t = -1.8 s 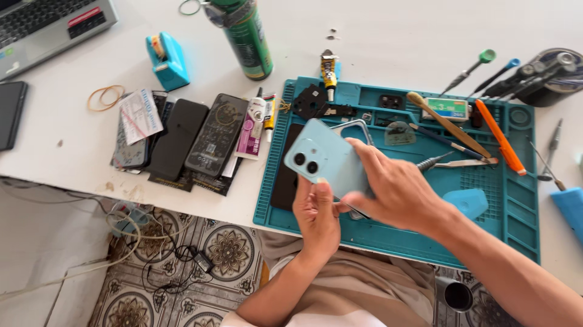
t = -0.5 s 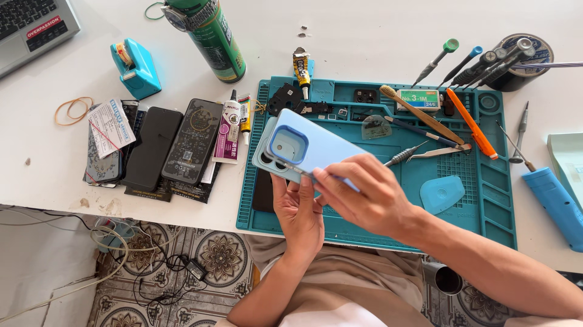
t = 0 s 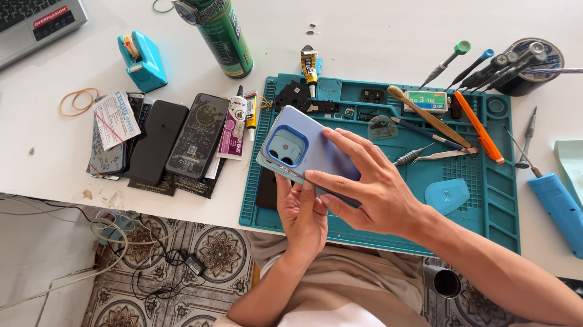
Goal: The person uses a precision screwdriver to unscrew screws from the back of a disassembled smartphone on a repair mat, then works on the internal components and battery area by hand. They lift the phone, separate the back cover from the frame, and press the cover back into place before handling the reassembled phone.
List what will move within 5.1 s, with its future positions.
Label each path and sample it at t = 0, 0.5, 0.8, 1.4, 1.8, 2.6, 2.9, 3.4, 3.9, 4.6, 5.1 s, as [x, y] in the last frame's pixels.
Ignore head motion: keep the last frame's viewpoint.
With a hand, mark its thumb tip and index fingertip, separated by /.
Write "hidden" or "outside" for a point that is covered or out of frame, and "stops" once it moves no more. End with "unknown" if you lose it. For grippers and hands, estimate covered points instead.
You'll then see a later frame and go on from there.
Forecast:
light blue smartphone: [308, 169] [311, 164] [310, 165] [312, 171] [324, 159] [315, 161] [316, 161] [365, 188] [386, 201] [383, 199] [392, 195]
lavender-blue phone case: [314, 153] [314, 156] [313, 157] [323, 150] [345, 141] [316, 155] [318, 155] [364, 179] [385, 195] [383, 194] [391, 191]
left hand: [308, 181]/[286, 150] [309, 184]/[289, 151] [310, 187]/[288, 153] [310, 182]/[289, 150] [313, 179]/[300, 146] [309, 183]/[301, 154] [312, 179]/[305, 151] [321, 197]/[310, 167] [337, 200]/[342, 185] [340, 199]/[345, 189] [343, 190]/[345, 177]
right hand: [324, 198]/[308, 176] [331, 198]/[307, 178] [328, 202]/[308, 181] [340, 184]/[318, 161] [369, 154]/[344, 130] [332, 208]/[310, 171] [336, 201]/[309, 165] [415, 206]/[385, 170] [408, 218]/[398, 185] [422, 212]/[411, 188] [423, 209]/[413, 184]

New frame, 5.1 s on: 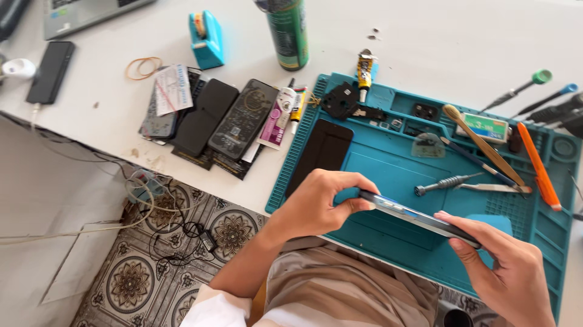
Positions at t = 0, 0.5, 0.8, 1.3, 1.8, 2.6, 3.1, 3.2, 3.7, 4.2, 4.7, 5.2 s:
light blue smartphone: [419, 221] [419, 218] [412, 210] [405, 217] [400, 204] [418, 228] [412, 229] [406, 230] [408, 195] [404, 197] [392, 205] [375, 205]
lavender-blue phone case: [419, 217] [419, 214] [413, 205] [406, 212] [402, 205] [418, 232] [412, 234] [406, 234] [410, 196] [406, 199] [399, 204] [382, 205]
left hand: [369, 205]/[374, 192] [366, 198]/[376, 191] [372, 188]/[380, 178] [353, 195]/[372, 185] [362, 218]/[376, 203] [377, 204]/[400, 204] [366, 192]/[368, 209] [361, 191]/[359, 211] [402, 213]/[398, 190] [395, 210]/[395, 182] [400, 235]/[389, 182] [386, 234]/[393, 179]
right hand: [450, 243]/[445, 215] [452, 237]/[448, 214] [455, 227]/[454, 208] [446, 234]/[446, 218] [435, 238]/[431, 222] [499, 236]/[470, 239] [479, 259]/[468, 256] [468, 252]/[460, 257] [466, 218]/[459, 227] [444, 217]/[450, 215] [395, 246]/[415, 194] [384, 253]/[389, 203]

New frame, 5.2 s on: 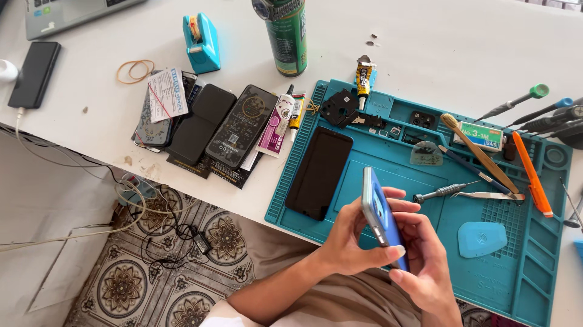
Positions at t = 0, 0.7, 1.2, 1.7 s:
left hand: [396, 254]/[400, 195] [395, 254]/[398, 201] [374, 242]/[382, 192] [395, 277]/[380, 176]
right hand: [391, 269]/[393, 216] [393, 274]/[393, 220] [385, 273]/[393, 221] [412, 267]/[403, 223]

